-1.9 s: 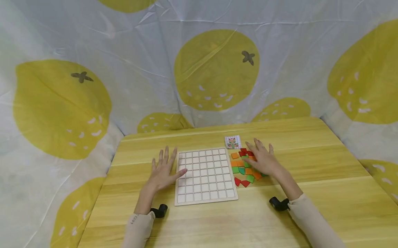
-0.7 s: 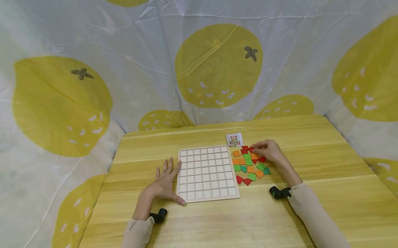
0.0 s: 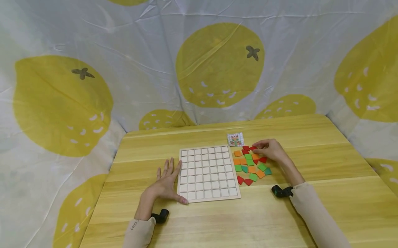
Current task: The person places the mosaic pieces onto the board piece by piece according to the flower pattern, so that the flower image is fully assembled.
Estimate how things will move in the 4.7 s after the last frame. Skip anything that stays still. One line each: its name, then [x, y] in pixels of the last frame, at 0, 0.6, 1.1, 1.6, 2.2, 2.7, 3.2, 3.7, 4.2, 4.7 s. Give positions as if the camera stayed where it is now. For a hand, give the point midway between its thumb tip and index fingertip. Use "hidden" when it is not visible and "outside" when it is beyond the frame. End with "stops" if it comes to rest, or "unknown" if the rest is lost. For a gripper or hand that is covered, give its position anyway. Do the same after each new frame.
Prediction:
red quarter-circle tile: [253, 148] [253, 148] [245, 145] [217, 154] [215, 156] stops
right hand: [250, 150] [251, 150] [242, 147] [215, 155] [212, 156] stops

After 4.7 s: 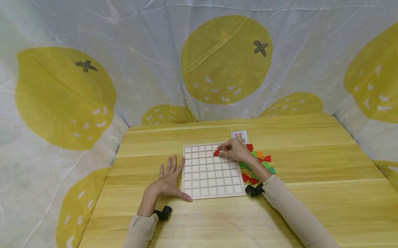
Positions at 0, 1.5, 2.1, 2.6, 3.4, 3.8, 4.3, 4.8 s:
right hand: [214, 153] [249, 146] [256, 154] [259, 161] [257, 154] [258, 156] [258, 159] [259, 159]

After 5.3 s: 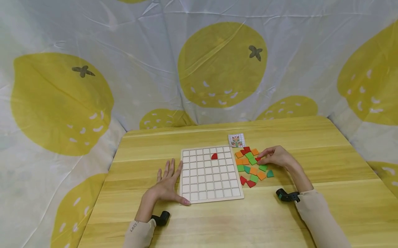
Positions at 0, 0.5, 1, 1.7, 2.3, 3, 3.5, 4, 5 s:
red triangle tile: [258, 159] [258, 159] [258, 158] [233, 155] [208, 156] stops
right hand: [255, 162] [256, 161] [256, 160] [230, 156] [204, 157] [203, 157] [218, 152] [246, 151] [260, 157]

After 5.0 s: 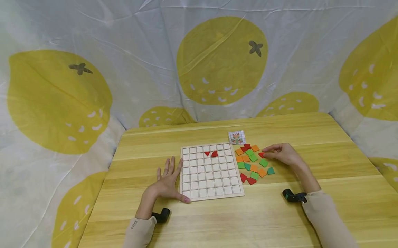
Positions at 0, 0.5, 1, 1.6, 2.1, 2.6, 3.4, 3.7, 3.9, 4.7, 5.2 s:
red quarter-circle tile: [262, 155] [260, 155] [259, 152] [210, 151] [200, 154] stops
orange square tile: [255, 148] [255, 148] [255, 148] [255, 148] [255, 148] [255, 148] [255, 148] [255, 148] [255, 148] [255, 149] [233, 151]
right hand: [260, 154] [258, 156] [255, 153] [207, 154] [196, 157] [195, 157] [227, 148] [246, 148] [251, 148] [252, 149] [229, 152]

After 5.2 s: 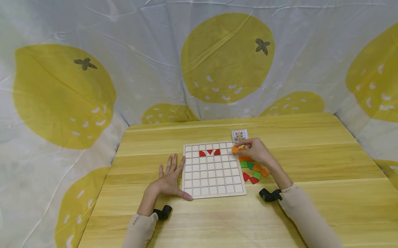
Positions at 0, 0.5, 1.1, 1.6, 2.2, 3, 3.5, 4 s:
orange square tile: [236, 149] [219, 158] stops
right hand: [232, 151] [215, 159] [215, 159] [213, 159] [237, 152] [246, 160] [246, 160] [240, 157]

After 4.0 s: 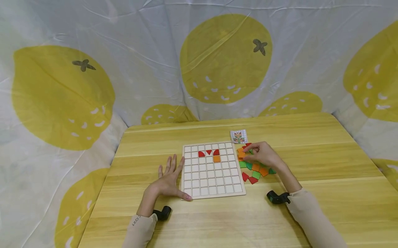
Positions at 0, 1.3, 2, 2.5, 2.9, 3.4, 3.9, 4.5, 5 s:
orange square tile: [242, 155] [210, 159] stops
orange square tile: [241, 150] [241, 150] [241, 150] [241, 150] [241, 150] [241, 151] [241, 151] [232, 151] [207, 159]
right hand: [239, 157] [207, 160] [205, 160] [223, 153] [239, 152] [239, 153] [239, 152] [229, 152] [205, 160]

